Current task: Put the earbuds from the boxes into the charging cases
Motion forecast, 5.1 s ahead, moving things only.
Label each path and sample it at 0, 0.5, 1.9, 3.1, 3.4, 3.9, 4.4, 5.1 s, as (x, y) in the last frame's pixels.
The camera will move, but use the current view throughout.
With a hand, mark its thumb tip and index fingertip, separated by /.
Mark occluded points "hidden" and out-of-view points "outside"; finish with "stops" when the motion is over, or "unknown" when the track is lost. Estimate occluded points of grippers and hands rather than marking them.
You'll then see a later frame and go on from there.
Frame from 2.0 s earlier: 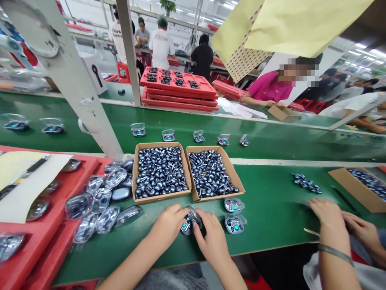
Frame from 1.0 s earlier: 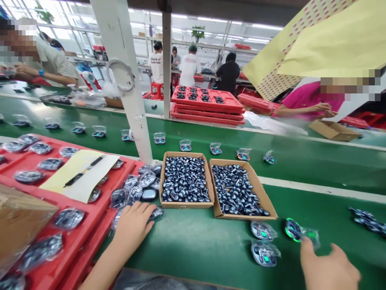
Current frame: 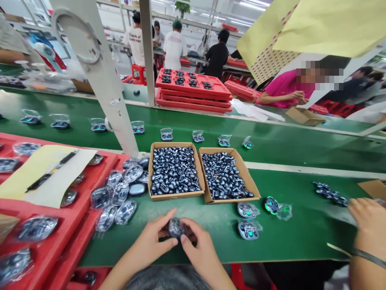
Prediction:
clear-lidded charging case: (176, 228) (185, 236) (187, 226) (257, 209) (272, 206) stops
clear-lidded charging case: (120, 193) (120, 193) (120, 193) (120, 193) (136, 205) (168, 228) (186, 239) (183, 227)
left hand: (174, 240)/(177, 210) (176, 248)/(190, 222) (179, 219)/(190, 228) (134, 191)/(134, 177) (135, 178)/(134, 168) (165, 239)/(170, 216) (180, 249)/(194, 230) (178, 202)/(187, 203)
right hand: (183, 236)/(177, 222) (197, 225)/(187, 213) (201, 232)/(198, 228) unknown

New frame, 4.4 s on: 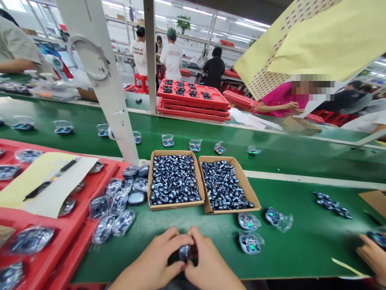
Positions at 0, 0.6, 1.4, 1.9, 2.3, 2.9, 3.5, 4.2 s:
clear-lidded charging case: (185, 253) (182, 239) (182, 239) (182, 239) (185, 241) (251, 201) (258, 197) (259, 197)
clear-lidded charging case: (124, 223) (124, 223) (124, 223) (124, 223) (124, 223) (124, 223) (124, 223) (120, 236)
dark blue earbud: hidden hidden (176, 210) (179, 231) (182, 238) hidden hidden hidden
dark blue earbud: hidden hidden (209, 180) (228, 199) (188, 245) hidden hidden hidden
left hand: (179, 264)/(193, 243) (178, 213)/(186, 214) (177, 211)/(180, 205) (182, 230)/(189, 217) (180, 225)/(186, 225) (126, 206)/(125, 191) (124, 205)/(128, 193) (131, 202)/(135, 192)
right hand: (192, 261)/(188, 248) (211, 200)/(207, 197) (207, 182)/(209, 181) (221, 202)/(220, 201) (191, 247)/(190, 252) (260, 205)/(261, 205) (263, 194)/(265, 198) (122, 246)/(125, 226)

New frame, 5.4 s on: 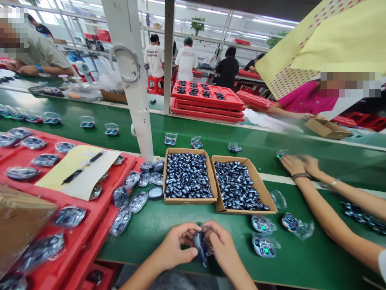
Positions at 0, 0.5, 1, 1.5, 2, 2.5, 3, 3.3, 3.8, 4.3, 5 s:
clear-lidded charging case: (201, 244) (222, 233) stops
clear-lidded charging case: (155, 193) (158, 191) (176, 229) (186, 224) (189, 222) stops
clear-lidded charging case: (138, 202) (138, 202) (138, 202) (137, 202) (159, 225) (158, 234) (155, 235) (155, 235) (164, 225) (167, 220) (167, 220)
clear-lidded charging case: (121, 222) (121, 222) (121, 222) (121, 222) (121, 222) (121, 222) (121, 222) (121, 222) (123, 220) (143, 236) (146, 233)
left hand: (193, 249)/(198, 232) (157, 194)/(158, 182) (175, 237)/(174, 217) (146, 209)/(145, 197) (154, 225)/(165, 208) (154, 241)/(166, 225) (160, 247)/(162, 228) (157, 248)/(160, 228) (123, 229)/(123, 212) (130, 235)/(141, 226) (142, 248)/(143, 223)
right hand: (211, 235)/(202, 233) (228, 231)/(227, 220) (182, 247)/(173, 221) (196, 219)/(192, 211) (171, 230)/(159, 218) (165, 242)/(158, 224) (164, 242)/(154, 224) (170, 239)/(156, 222) (171, 209)/(167, 206) (141, 248)/(144, 220) (149, 247)/(135, 222)

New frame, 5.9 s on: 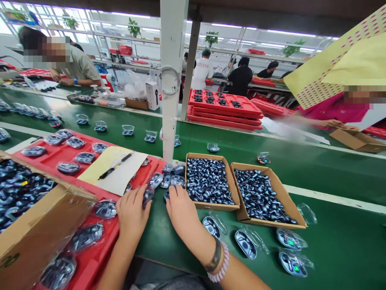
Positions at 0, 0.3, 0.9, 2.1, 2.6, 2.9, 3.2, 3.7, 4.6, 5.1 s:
clear-lidded charging case: (147, 196) (160, 212) (163, 232) hidden (168, 226) stops
clear-lidded charging case: (156, 180) (156, 180) (156, 180) (169, 224) (186, 240) (196, 250) (208, 262) (235, 261) (233, 264) (233, 264)
dark blue earbud: hidden hidden hidden hidden hidden hidden hidden hidden (223, 203) (236, 224)
dark blue earbud: hidden hidden hidden hidden hidden hidden hidden hidden (243, 195) (283, 275)
left hand: (150, 199)/(148, 186) (155, 220)/(156, 203) (160, 243)/(163, 222) (161, 229)/(173, 213) unknown
right hand: (171, 200)/(168, 190) (162, 226)/(158, 206) (171, 241)/(160, 227) (170, 233)/(171, 218) unknown

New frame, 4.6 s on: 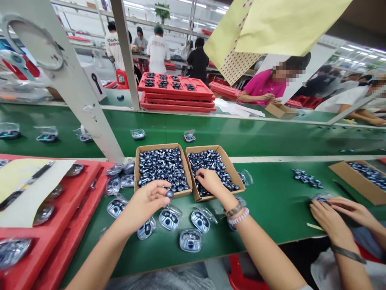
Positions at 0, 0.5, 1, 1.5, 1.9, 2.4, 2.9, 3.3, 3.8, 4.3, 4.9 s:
dark blue earbud: (169, 193) (188, 207) (203, 219) (199, 219) stops
dark blue earbud: (198, 176) (226, 237) (214, 224) (207, 216) stops
dark blue earbud: hidden hidden hidden hidden hidden (172, 177) (162, 209) (164, 213) (165, 217) stops
dark blue earbud: hidden hidden hidden hidden hidden (209, 177) (181, 224) (177, 222) (174, 219) stops
left hand: (168, 199)/(171, 187) (196, 217)/(200, 217) (203, 208)/(203, 209) (179, 183)/(186, 179) (175, 184)/(180, 182) (170, 178)/(172, 180) (157, 206)/(157, 210) (164, 214)/(164, 217) (159, 187)/(165, 184) (161, 183)/(169, 179) (168, 184)/(174, 183)
right hand: (199, 174)/(196, 175) (226, 239)/(220, 228) (217, 228)/(210, 218) (212, 188)/(209, 181) (202, 183)/(198, 181) (207, 179)/(206, 172) (180, 223)/(177, 214) (174, 220)/(173, 217) (200, 183)/(203, 176) (207, 183)/(203, 179) (210, 184)/(206, 184)

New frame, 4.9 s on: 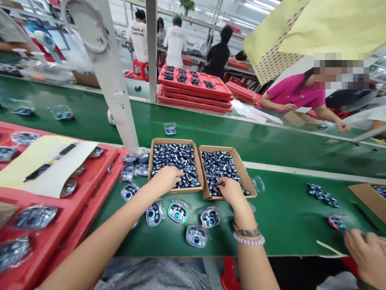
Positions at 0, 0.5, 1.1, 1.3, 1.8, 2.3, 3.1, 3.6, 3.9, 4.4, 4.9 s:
clear-lidded charging case: (154, 213) (154, 213) (154, 213) (154, 213) (154, 213) (154, 213) (154, 213) (154, 213) (154, 213) (160, 219) (160, 219)
dark blue earbud: hidden (178, 213) (192, 232) stops
dark blue earbud: hidden (217, 205) (204, 246) (201, 240) (201, 236) stops
dark blue earbud: hidden hidden hidden hidden hidden hidden (194, 180) (146, 202) (149, 207) (155, 215) (156, 218)
dark blue earbud: hidden hidden hidden hidden hidden hidden (220, 177) (247, 197) (199, 219) (166, 219) (165, 218)
left hand: (180, 178)/(186, 178) (177, 215)/(179, 206) (192, 235)/(195, 235) (196, 235)/(198, 235) (192, 183)/(198, 179) (196, 183)/(201, 183) (190, 182)/(196, 185) (145, 204)/(149, 201) (152, 205)/(158, 198) (160, 209)/(159, 201) (166, 180)/(170, 181)
right hand: (221, 185)/(216, 184) (220, 205)/(224, 210) (206, 250)/(203, 253) (204, 249)/(204, 250) (212, 184)/(210, 181) (216, 181)/(211, 184) (221, 176)/(216, 175) (242, 198)/(246, 188) (196, 224)/(196, 214) (165, 223)/(169, 227) (211, 180)/(210, 173)

